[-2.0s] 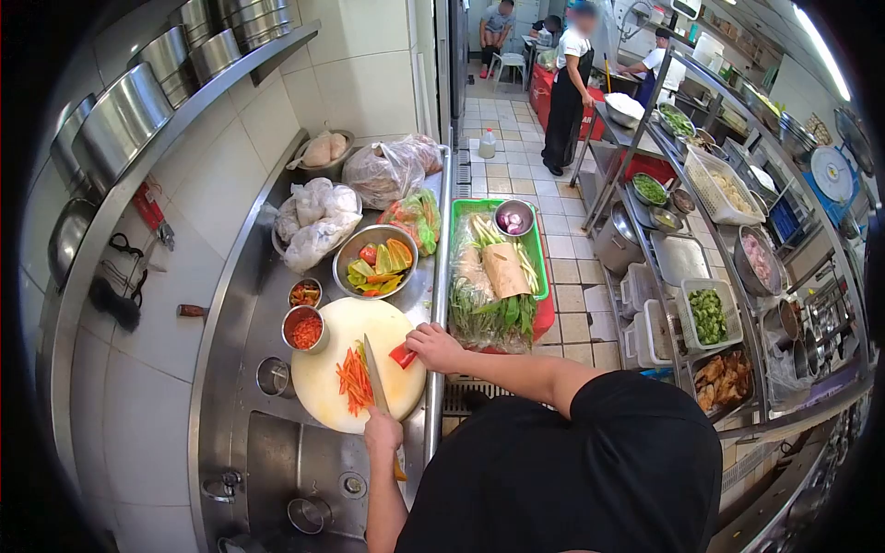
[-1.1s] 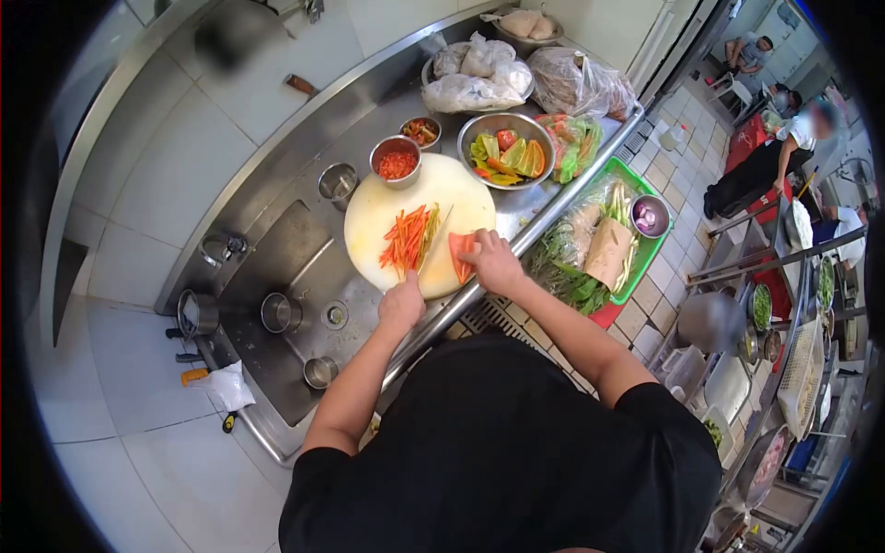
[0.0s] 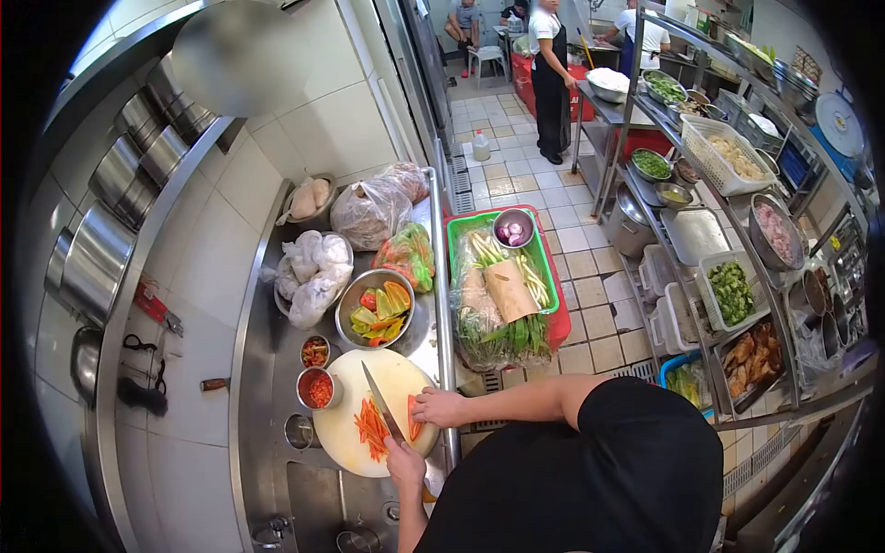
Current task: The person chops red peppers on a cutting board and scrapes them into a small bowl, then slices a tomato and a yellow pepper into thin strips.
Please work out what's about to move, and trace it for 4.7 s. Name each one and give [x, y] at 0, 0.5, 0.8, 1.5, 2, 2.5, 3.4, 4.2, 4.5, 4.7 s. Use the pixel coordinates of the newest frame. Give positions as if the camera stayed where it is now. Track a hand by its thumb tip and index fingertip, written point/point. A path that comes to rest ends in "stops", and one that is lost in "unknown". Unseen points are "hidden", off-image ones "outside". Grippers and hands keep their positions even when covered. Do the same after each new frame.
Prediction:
kitchen knife with yellow handle: [382, 404] [396, 416] [396, 413] [396, 414] [395, 411] [395, 410] [404, 430] [404, 421] [412, 436] [403, 418]
left hand: [407, 444]/[395, 442] [414, 449]/[405, 450] [417, 449]/[406, 447] [417, 451]/[405, 446] [425, 447]/[405, 444] [422, 448]/[406, 441] [426, 463]/[417, 462] [423, 460]/[413, 456] [432, 472]/[422, 470] [425, 458]/[414, 453]

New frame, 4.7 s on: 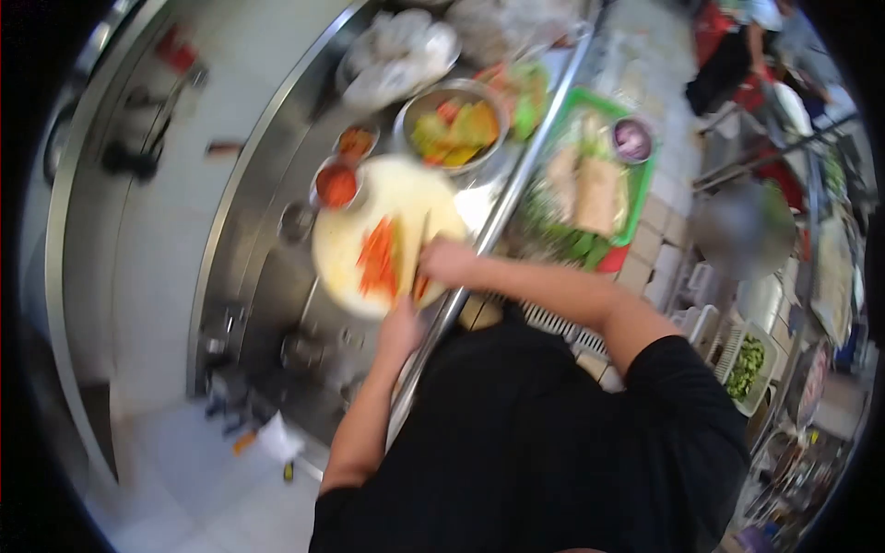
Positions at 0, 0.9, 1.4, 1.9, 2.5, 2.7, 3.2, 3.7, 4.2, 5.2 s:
kitchen knife with yellow handle: [418, 260] [416, 285] [421, 269] [421, 262] [423, 269] [421, 260] [426, 256] [427, 257] [419, 285] [426, 276]
left hand: [416, 316]/[408, 304] [410, 334]/[402, 321] [419, 325]/[409, 313] [416, 322]/[408, 307] [425, 322]/[414, 307] [417, 311]/[409, 305] [421, 308]/[413, 302] [418, 313]/[411, 304] [410, 329]/[403, 321] [416, 329]/[408, 318]

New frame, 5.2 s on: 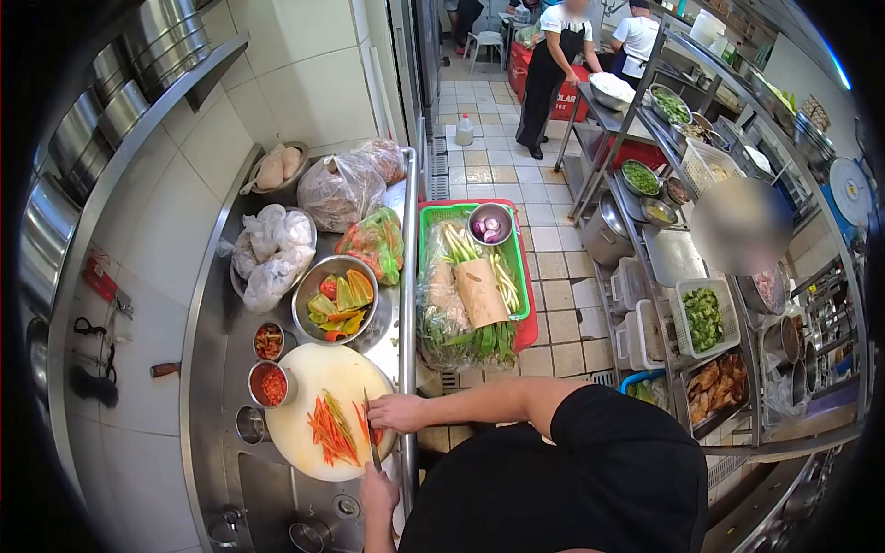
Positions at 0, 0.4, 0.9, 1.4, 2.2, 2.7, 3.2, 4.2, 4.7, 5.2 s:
kitchen knife with yellow handle: [372, 431] [360, 421] [355, 420] [355, 422] [357, 423] [355, 420] [356, 420] [353, 413] stops
left hand: [386, 475]/[375, 470] [377, 460]/[368, 459] [373, 460]/[362, 458] [377, 460]/[366, 458] [380, 459]/[365, 457] [379, 463]/[364, 459] [378, 463]/[363, 456] [375, 453]/[361, 448] stops

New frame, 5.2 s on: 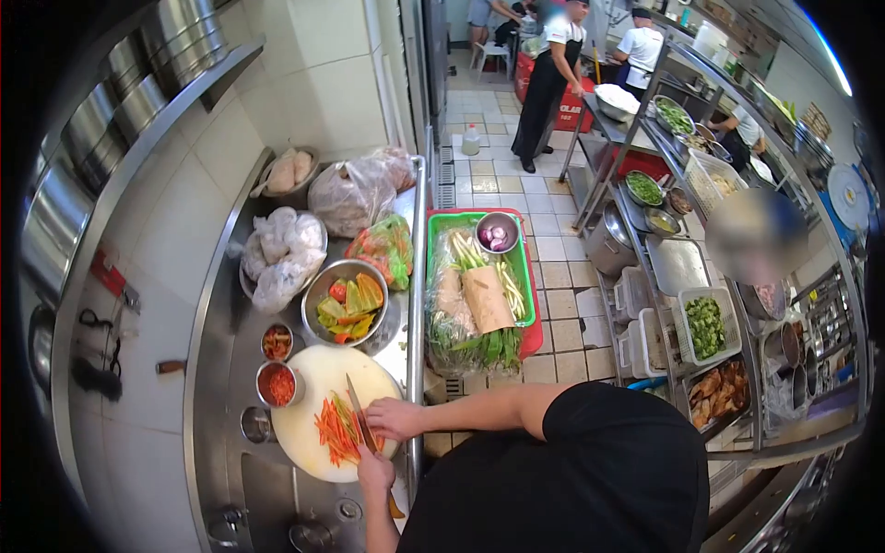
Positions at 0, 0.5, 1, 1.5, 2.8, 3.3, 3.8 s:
kitchen knife with yellow handle: [361, 415] [364, 427] [371, 431] [365, 416] [381, 444] [377, 421] [380, 431]
left hand: [380, 455]/[368, 451] [383, 461]/[375, 461] [391, 472]/[383, 471] [384, 459]/[374, 456] [395, 485]/[385, 483] [390, 462]/[380, 460] [390, 470]/[381, 468]

